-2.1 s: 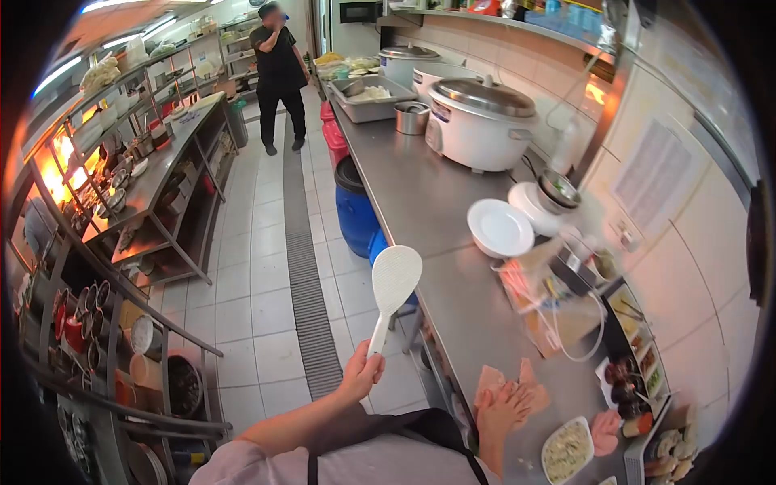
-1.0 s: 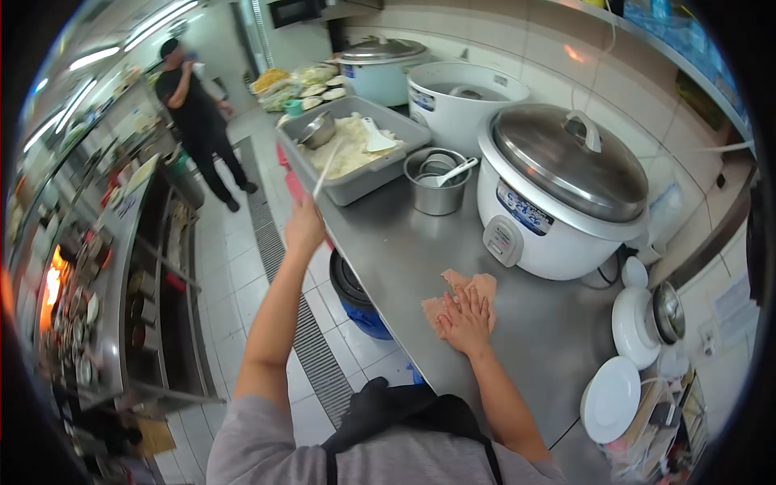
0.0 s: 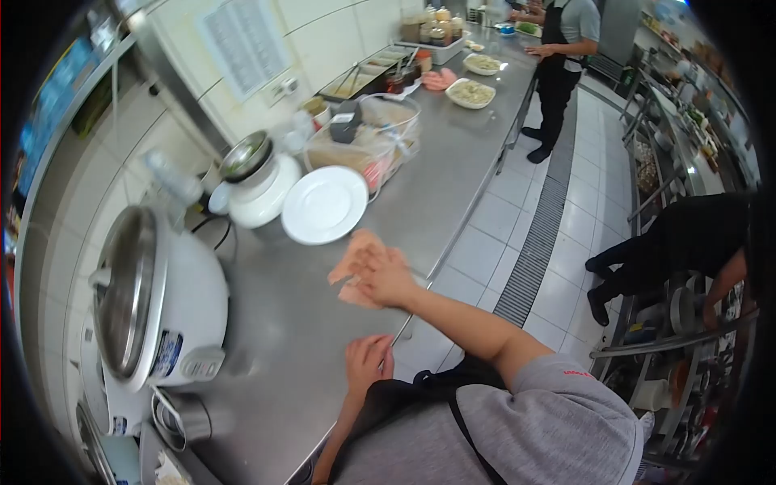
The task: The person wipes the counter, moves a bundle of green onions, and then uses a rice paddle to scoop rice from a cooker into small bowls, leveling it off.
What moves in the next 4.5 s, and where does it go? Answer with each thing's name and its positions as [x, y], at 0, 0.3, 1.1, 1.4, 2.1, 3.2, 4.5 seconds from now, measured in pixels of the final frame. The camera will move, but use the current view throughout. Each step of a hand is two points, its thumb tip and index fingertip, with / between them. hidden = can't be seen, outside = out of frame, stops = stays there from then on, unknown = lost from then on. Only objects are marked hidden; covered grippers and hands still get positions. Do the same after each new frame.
pale peach cloth: [361, 267] [525, 205] [472, 151] [469, 149] [503, 102] [512, 64] [490, 57]
white dish of fried rice with green flecks: [470, 92] [470, 92] [473, 90] [471, 90] [452, 99] [467, 75] [467, 75]
white dish of fried rice: [481, 63] [481, 63] [481, 63] [481, 63] [481, 63] [481, 65] [471, 49]
left hand: [385, 350]/[387, 337] [475, 229]/[479, 217] [477, 102]/[469, 104] [470, 99]/[463, 99] [456, 107]/[447, 106] [467, 63]/[462, 67] [477, 59]/[470, 59]
right hand: [363, 286]/[355, 266] [520, 204]/[512, 201] [477, 148]/[468, 145] [472, 146]/[467, 147] [508, 101]/[500, 95] [510, 63]/[505, 56] [487, 54]/[483, 52]

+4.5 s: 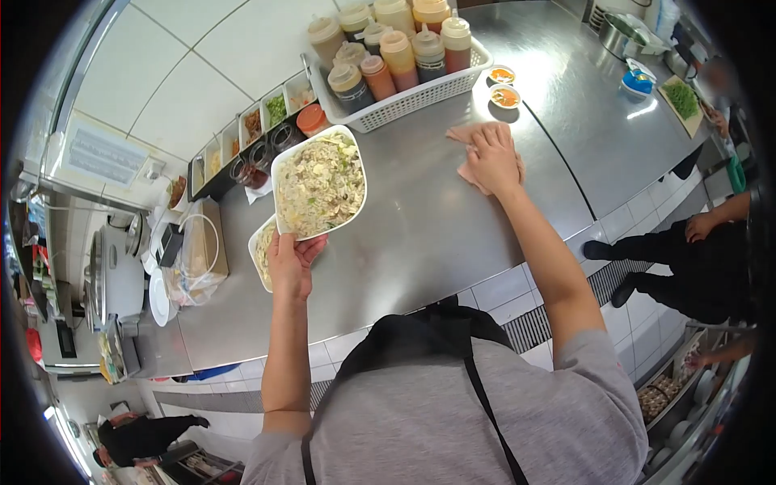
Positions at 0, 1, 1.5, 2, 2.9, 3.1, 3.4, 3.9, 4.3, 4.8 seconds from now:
pale peach cloth: [480, 154] [522, 265] [347, 305] [243, 312] [246, 310] [246, 310] [246, 310] [246, 310] [246, 310] [328, 323]
bright pink cloth: [307, 186] [307, 186] [307, 186] [307, 186] [292, 231] [327, 274] [353, 318] [230, 397] [173, 346] [177, 347]
white dish of fried rice with green flecks: [264, 252] [264, 252] [264, 252] [276, 257] [344, 168] stops
white dish of fried rice: [319, 183] [450, 151] stops
left hand: [293, 231]/[297, 215] [443, 186]/[431, 177] [355, 315]/[327, 290] [248, 302]/[227, 291] [298, 230]/[288, 216] [338, 282]/[327, 268] [336, 329]/[337, 323] [216, 401]/[213, 392] [163, 341]/[151, 342] [332, 348]/[334, 338]
right hand: [472, 146]/[473, 134] [524, 277]/[519, 252] [337, 292]/[330, 283] [309, 257]/[304, 251] [387, 185]/[383, 183] [390, 221]/[390, 204] [385, 226]/[382, 210] [373, 230]/[376, 226] [371, 241]/[375, 233] [376, 242]/[381, 238]

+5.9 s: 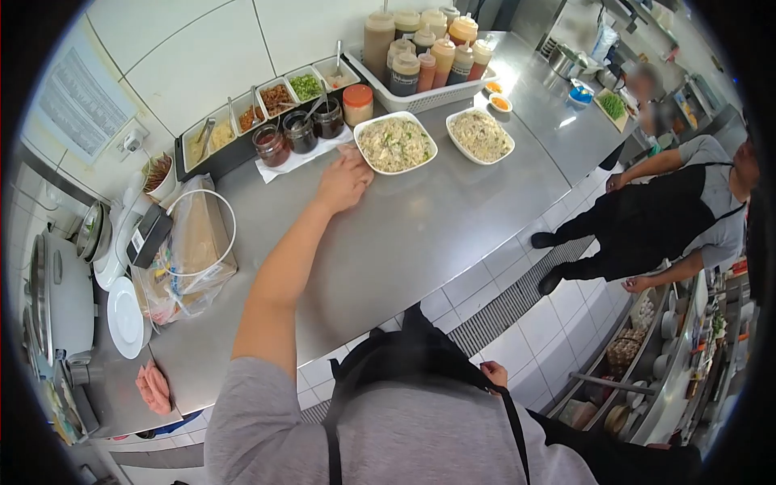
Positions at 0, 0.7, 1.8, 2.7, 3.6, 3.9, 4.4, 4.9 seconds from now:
pale peach cloth: [350, 173] [386, 210] [523, 178] [514, 190] stops
tan cutting board: [612, 109] [612, 109] [612, 109] [614, 106] [600, 128] stops
spike of paper receipts: hidden hidden [581, 88] [581, 88] [581, 88] [582, 87] [595, 82] [596, 89]
left hand: [364, 183]/[368, 171] [395, 237]/[399, 221] [544, 191]/[542, 168] [586, 123]/[585, 113] [583, 99]/[580, 77] [581, 100]/[575, 86] [574, 94]/[567, 83] [573, 74]/[570, 63]
right hand: [483, 364]/[482, 364] [484, 368]/[483, 371] [581, 285]/[579, 296] [623, 131]/[622, 126] [622, 108]/[621, 106] [606, 86]/[603, 82] [611, 70]/[608, 72] [611, 80]/[611, 74]

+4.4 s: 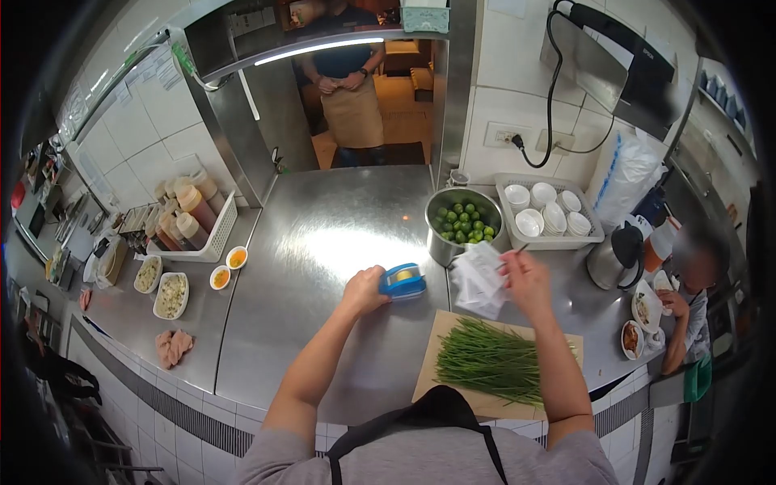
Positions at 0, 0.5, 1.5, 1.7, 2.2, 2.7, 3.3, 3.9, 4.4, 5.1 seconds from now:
bundle of green onions: [497, 360] [497, 360] [497, 360] [497, 360] [497, 360] hidden hidden hidden hidden [522, 368]
blue tape dispenser: [401, 283] [434, 272] stops
spike of paper receipts: [481, 279] [543, 285] stops
wooden clothespin: hidden [351, 170] [344, 189] [341, 262] [181, 395] [162, 406] [172, 391] hidden hidden hidden
left hand: [388, 298]/[383, 274] [396, 259]/[390, 235] [344, 204]/[347, 207] [336, 268]/[342, 271] [191, 400]/[196, 395] [173, 405]/[177, 403] [182, 390]/[187, 389] [183, 373]/[188, 372] [269, 437]/[272, 428] [509, 366]/[516, 351]
right hand: [507, 257]/[501, 262] [564, 275]/[574, 260] [531, 326]/[529, 318] [484, 329]/[481, 321] [287, 375]/[277, 372] [220, 393]/[208, 379] [216, 393]/[210, 378] [217, 393]/[208, 376] [228, 404]/[219, 395] [596, 364]/[596, 354]

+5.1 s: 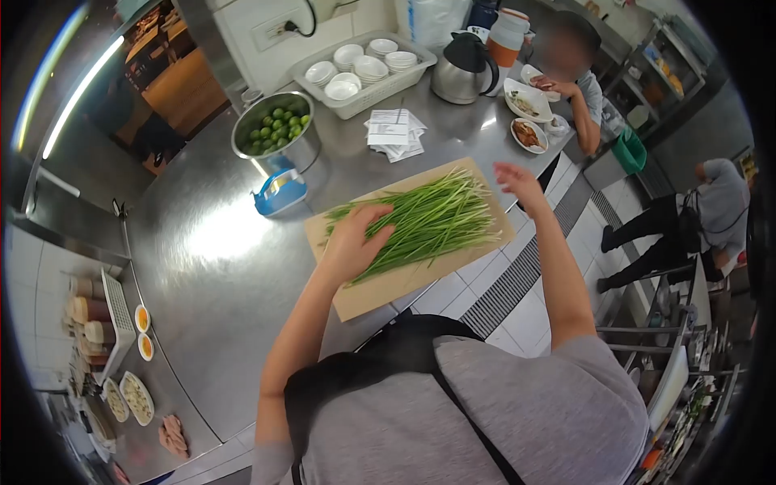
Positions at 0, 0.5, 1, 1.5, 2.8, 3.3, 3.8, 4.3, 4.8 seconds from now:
bundle of green onions: [415, 222] [417, 225] [421, 222] [412, 225] [406, 226] [409, 226] [372, 241] stops
stack of small white bowls: hidden hidden hidden hidden hidden [130, 197] [130, 197] [125, 228] [138, 213]
left hand: [390, 230]/[389, 210] [422, 160]/[419, 172] [421, 221]/[397, 175] [431, 250]/[426, 184] [393, 247]/[371, 196] [396, 209]/[395, 199] [276, 256]/[279, 251] [223, 367]/[221, 362] [161, 300]/[157, 302]
right hand: [499, 174]/[495, 165] [506, 153]/[501, 146] [463, 224]/[442, 167] [474, 236]/[436, 181] [442, 221]/[427, 200] [428, 221]/[430, 217] [364, 189]/[360, 181] [118, 208]/[141, 185] [128, 203]/[144, 192]

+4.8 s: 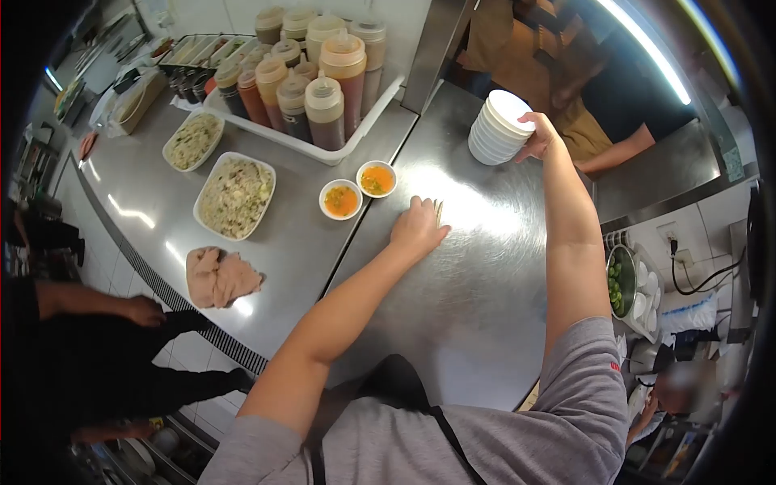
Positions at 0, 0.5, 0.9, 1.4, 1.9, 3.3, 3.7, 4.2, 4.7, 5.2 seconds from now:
wooden clothespin: [438, 211] [408, 229] [356, 272] [297, 184] [296, 186] hidden hidden hidden hidden hidden
stack of small white bowls: [501, 129] [485, 178] [426, 284] [392, 311] [393, 311] [392, 307] [386, 325] [263, 353] [81, 269] [60, 181]
left hand: [444, 225]/[429, 212] [413, 243]/[412, 216] [356, 285]/[348, 258] [283, 198]/[286, 196] [278, 195]/[285, 190] [254, 297]/[242, 263] [352, 295]/[382, 290] [220, 321]/[240, 296] [71, 256]/[85, 243] [54, 178]/[63, 173]
right hand: [520, 121]/[517, 125] [513, 179]/[493, 166] [458, 278]/[435, 250] [425, 308]/[404, 275] [423, 310]/[403, 278] [448, 292]/[426, 279] [418, 334]/[396, 301] [296, 374]/[278, 328] [86, 275]/[94, 253] [64, 180]/[70, 175]

